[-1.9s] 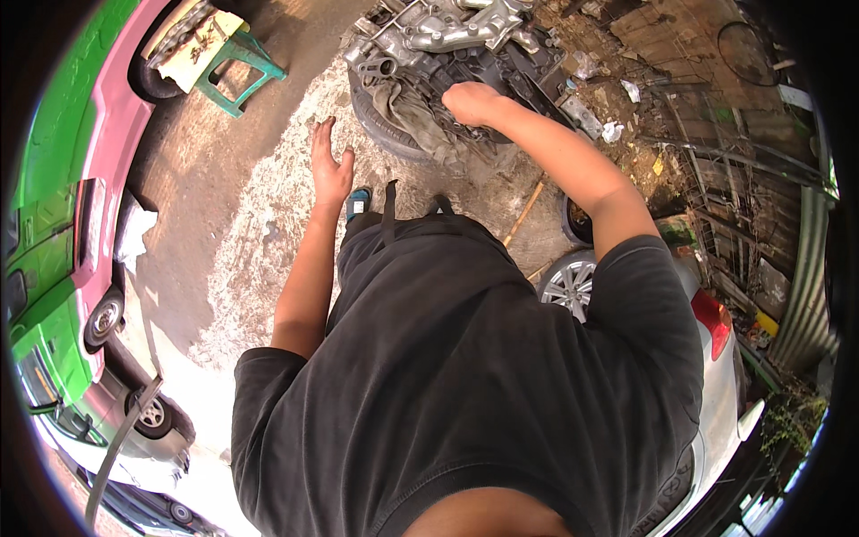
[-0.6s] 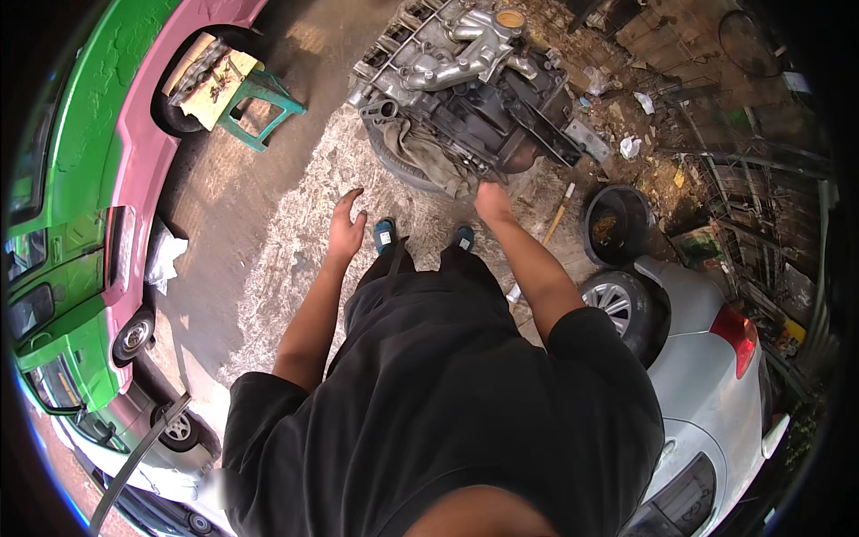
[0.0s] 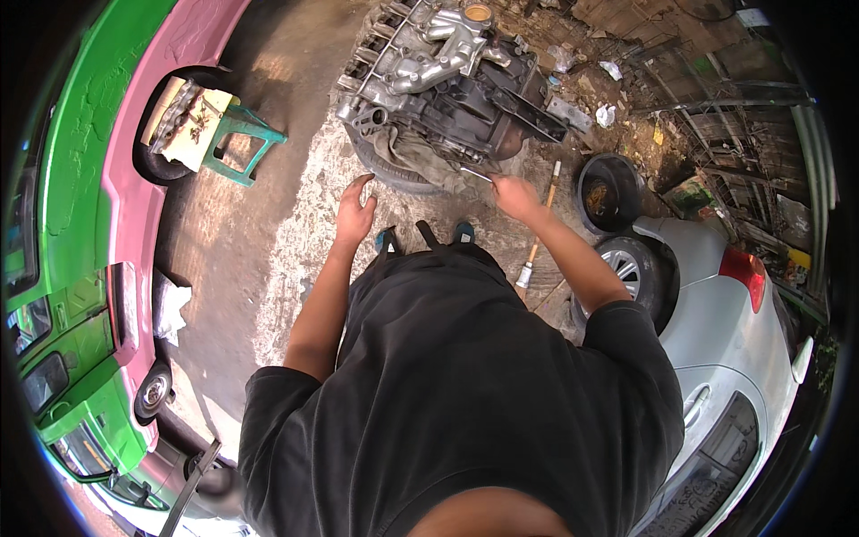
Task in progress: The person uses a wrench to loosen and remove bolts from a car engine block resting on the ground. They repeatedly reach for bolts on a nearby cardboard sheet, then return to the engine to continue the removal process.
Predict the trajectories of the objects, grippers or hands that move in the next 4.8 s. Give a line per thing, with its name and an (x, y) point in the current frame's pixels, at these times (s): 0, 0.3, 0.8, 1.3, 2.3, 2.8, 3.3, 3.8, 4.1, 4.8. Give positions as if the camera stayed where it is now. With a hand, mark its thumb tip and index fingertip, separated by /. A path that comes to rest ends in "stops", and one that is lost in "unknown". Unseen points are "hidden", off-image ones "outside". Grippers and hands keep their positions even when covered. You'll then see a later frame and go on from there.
silver metal wrench: (478, 175) (457, 153) (457, 156) (457, 159) (464, 188) (462, 157) (458, 157) (469, 163) (458, 170) (472, 200)
left hand: (372, 197)/(371, 176) (382, 180)/(380, 159) (383, 180)/(381, 159) (394, 160)/(403, 139) (377, 150)/(389, 114) (383, 149)/(397, 111) (389, 147)/(400, 109) (401, 141)/(421, 128) (394, 147)/(414, 132) (396, 144)/(422, 126)
right hand: (493, 186)/(494, 183) (476, 164)/(475, 162) (463, 157)/(461, 155) (479, 174)/(480, 174) (468, 199)/(473, 201) (481, 173)/(482, 172) (472, 174)/(473, 174) (482, 176)/(483, 175) (469, 176)/(469, 181) (478, 210)/(478, 213)

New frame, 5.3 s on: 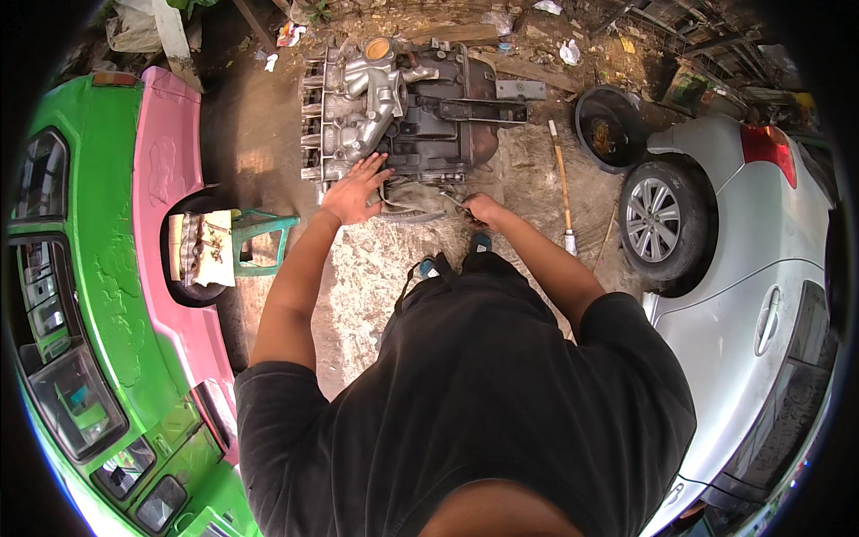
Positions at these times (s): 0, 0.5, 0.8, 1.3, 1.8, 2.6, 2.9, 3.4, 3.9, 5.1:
silver metal wrench: (454, 200) (449, 193) (451, 193) (454, 179) (459, 182) (451, 199) (471, 207) (445, 172) hidden (457, 183)
right hand: (461, 203)/(458, 210) (458, 193)/(454, 198) (466, 194)/(460, 199) (468, 179)/(462, 182) (470, 188)/(473, 196) (456, 208)/(460, 202) (481, 215)/(485, 211) (458, 176)/(466, 170) (440, 167)/(435, 168) (471, 191)/(474, 194)

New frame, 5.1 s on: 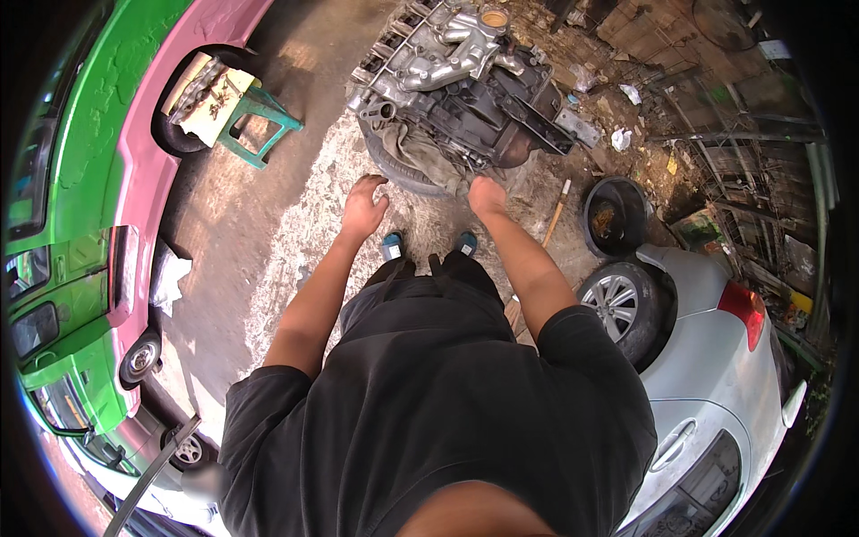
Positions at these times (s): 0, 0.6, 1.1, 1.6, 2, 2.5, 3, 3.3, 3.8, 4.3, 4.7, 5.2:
silver metal wrench: (470, 172) (470, 179) (466, 154) (456, 147) (470, 160) (471, 173) (476, 189) (475, 171) (462, 152) (463, 159) (476, 175) (465, 187)
left hand: (384, 197)/(385, 181) (381, 188)/(382, 171) (403, 176)/(404, 158) (401, 173)/(402, 155) (401, 174)/(404, 157) (364, 197)/(368, 181) (369, 191)/(373, 176) (397, 178)/(397, 163) (401, 171)/(401, 156) (402, 174)/(402, 159) (387, 190)/(391, 177) (379, 190)/(383, 178)
right hand: (478, 186)/(478, 190) (475, 191)/(480, 191) (483, 165)/(482, 161) (471, 164)/(472, 163) (484, 178)/(488, 179) (475, 179)/(481, 183) (475, 196)/(478, 197) (487, 183)/(486, 178) (479, 170)/(479, 170) (481, 175)/(480, 176) (487, 191)/(488, 189) (467, 194)/(471, 193)

